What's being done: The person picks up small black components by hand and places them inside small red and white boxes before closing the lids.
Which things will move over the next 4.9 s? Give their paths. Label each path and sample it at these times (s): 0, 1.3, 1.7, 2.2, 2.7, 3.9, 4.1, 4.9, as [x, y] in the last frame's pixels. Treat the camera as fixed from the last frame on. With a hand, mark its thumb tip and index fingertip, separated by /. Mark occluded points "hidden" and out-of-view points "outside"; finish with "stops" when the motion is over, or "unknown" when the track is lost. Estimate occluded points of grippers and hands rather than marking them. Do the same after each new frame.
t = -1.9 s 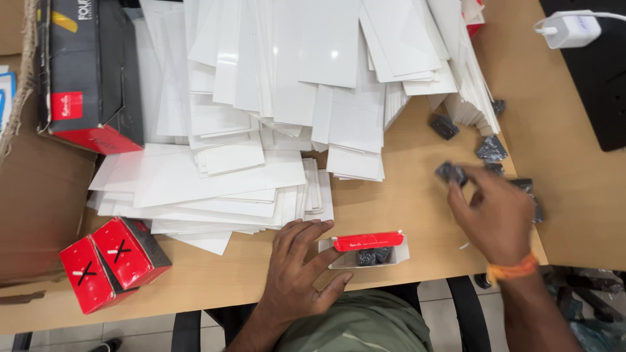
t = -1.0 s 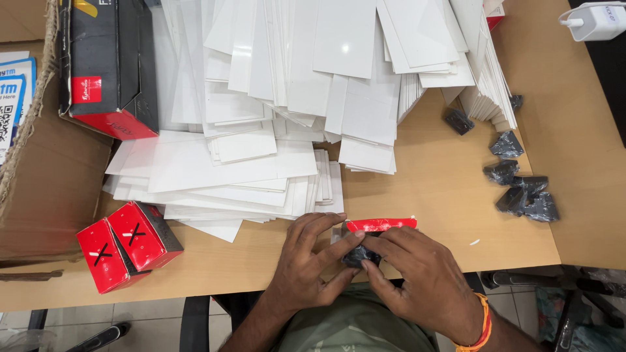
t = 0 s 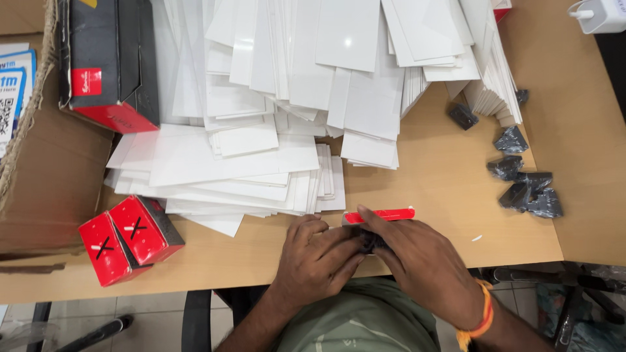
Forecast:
black plastic-wrapped component: [462, 115] [462, 115] [462, 115] [457, 111] [461, 178] [352, 249] [351, 249] hidden
left hand: [360, 258]/[357, 244] [337, 267]/[350, 247] [333, 267]/[352, 247] [351, 263]/[345, 251] [348, 259]/[341, 247] [345, 263]/[341, 237] [345, 263]/[343, 237] [356, 260]/[346, 228]
right hand: [379, 254]/[365, 210] [388, 255]/[402, 195] [422, 239]/[417, 183] [461, 128]/[460, 101] [480, 190]/[475, 177] [365, 265]/[367, 234] [367, 263]/[361, 247] [394, 267]/[399, 240]

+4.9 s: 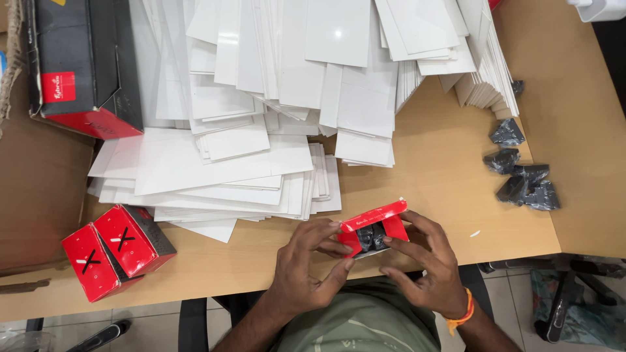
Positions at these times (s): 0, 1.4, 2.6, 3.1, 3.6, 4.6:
small red and white box: [375, 231] [374, 231] [332, 266] [120, 278] [24, 262] hidden
left hand: [349, 261]/[338, 229] [354, 254]/[358, 243] [335, 289]/[326, 274] [162, 292]/[120, 301] [148, 268]/[108, 267] [368, 269]/[369, 254]
right hand: [387, 266]/[392, 239] [390, 248]/[405, 226] [386, 260]/[390, 240] [356, 250]/[353, 244] [350, 254]/[345, 247] [499, 165]/[529, 130]

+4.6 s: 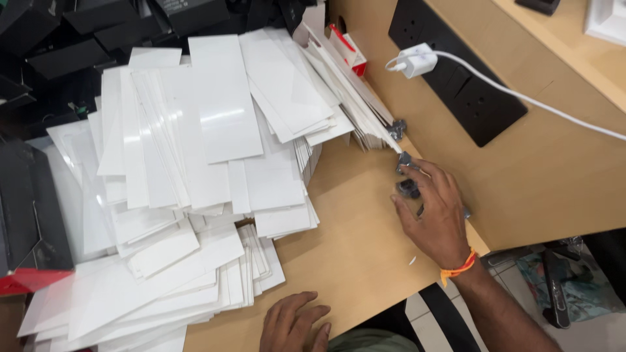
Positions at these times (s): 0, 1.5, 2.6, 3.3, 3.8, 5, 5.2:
small red and white box: [341, 42] outside [314, 299] [318, 295] [318, 294] [336, 297] [327, 290]
black plastic-wrapped component: [408, 189] [408, 189] [408, 189] [410, 196] [407, 184] [374, 288] [367, 285]
left hand: [326, 324]/[323, 309] [328, 302]/[327, 304] [310, 342]/[294, 315] [313, 319]/[303, 303] [321, 323]/[295, 311] [308, 305]/[297, 270] [310, 304]/[295, 270]
right hand: [396, 198]/[404, 166] outside [347, 277]/[331, 254] [396, 221]/[404, 191] [409, 205]/[399, 176] [362, 317]/[356, 289] [346, 313]/[347, 271]

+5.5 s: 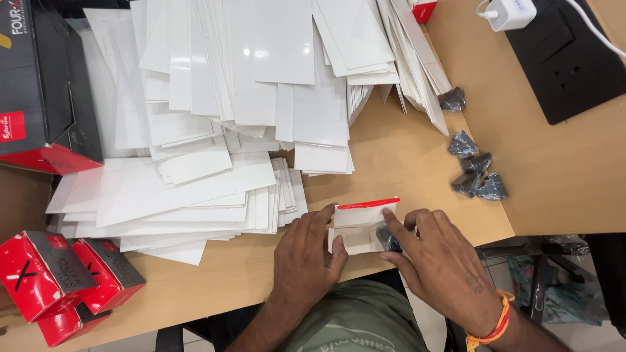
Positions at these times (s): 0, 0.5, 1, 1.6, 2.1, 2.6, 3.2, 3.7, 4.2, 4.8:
small red and white box: [364, 226] [367, 230] [363, 232] [352, 222] [357, 221] [351, 219] [362, 218] [361, 214] [357, 220] [348, 215]
black plastic-wrapped component: [388, 238] [380, 237] [370, 237] [352, 231] [361, 230] [360, 229] hidden hidden hidden hidden
black plastic-wrapped component: [466, 183] [466, 183] [466, 183] [466, 183] [471, 182] [407, 245] [368, 230] [362, 227] [350, 229] [345, 227]
left hand: [340, 241]/[330, 206] [345, 241]/[326, 209] [377, 270]/[366, 225] [360, 241]/[353, 228] [362, 252]/[353, 222] [364, 243]/[355, 215] [374, 264]/[363, 215] [368, 241]/[355, 208] [361, 243]/[347, 219] [357, 239]/[344, 216]
right hand: [385, 260]/[384, 212] [390, 257]/[399, 224] [376, 247]/[402, 184] [446, 205]/[503, 164] [468, 185]/[481, 157] [426, 262]/[449, 219] [366, 238]/[413, 187] [369, 253]/[418, 194] [374, 243]/[396, 188] [365, 245]/[385, 195]

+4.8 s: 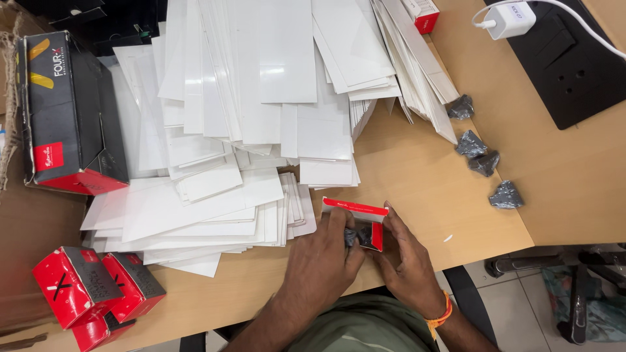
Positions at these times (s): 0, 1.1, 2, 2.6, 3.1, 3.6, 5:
right hand: [373, 254]/[390, 203] [370, 257]/[385, 206] [367, 251]/[384, 209] [366, 249]/[386, 204] [365, 249]/[386, 203] [439, 229]/[469, 189] [470, 176]/[494, 134]

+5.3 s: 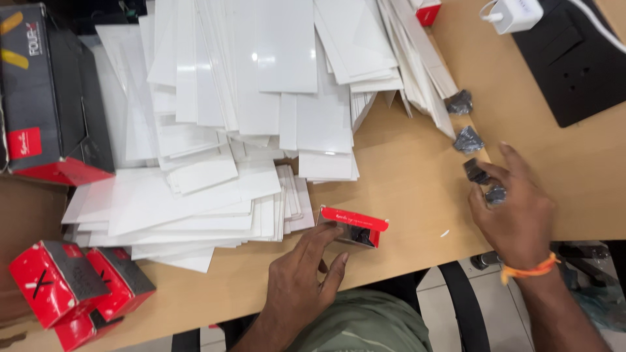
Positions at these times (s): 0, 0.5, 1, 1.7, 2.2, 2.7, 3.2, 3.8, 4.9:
black plastic-wrapped component: [476, 171] [354, 264] [337, 245] [336, 234] [340, 230] [338, 234] [332, 231] [336, 235] [337, 233]
black plastic-wrapped component: [495, 196] [495, 196] [495, 196] [495, 196] [495, 196] [495, 196] [495, 196] [495, 196] [411, 232]
left hand: [345, 259]/[337, 231] [358, 292]/[352, 255] [347, 256]/[336, 231] [357, 225]/[328, 226] [369, 229]/[333, 222] [338, 249]/[332, 228] [326, 251]/[320, 227] [337, 253]/[333, 228] [333, 259]/[325, 225]
right hand: [474, 186]/[505, 143] [364, 284]/[396, 215] [366, 266]/[404, 205] [353, 251]/[376, 200] [354, 250]/[376, 200] [353, 250]/[376, 199] [353, 251]/[375, 200] [391, 253]/[415, 198] [403, 249]/[474, 190]

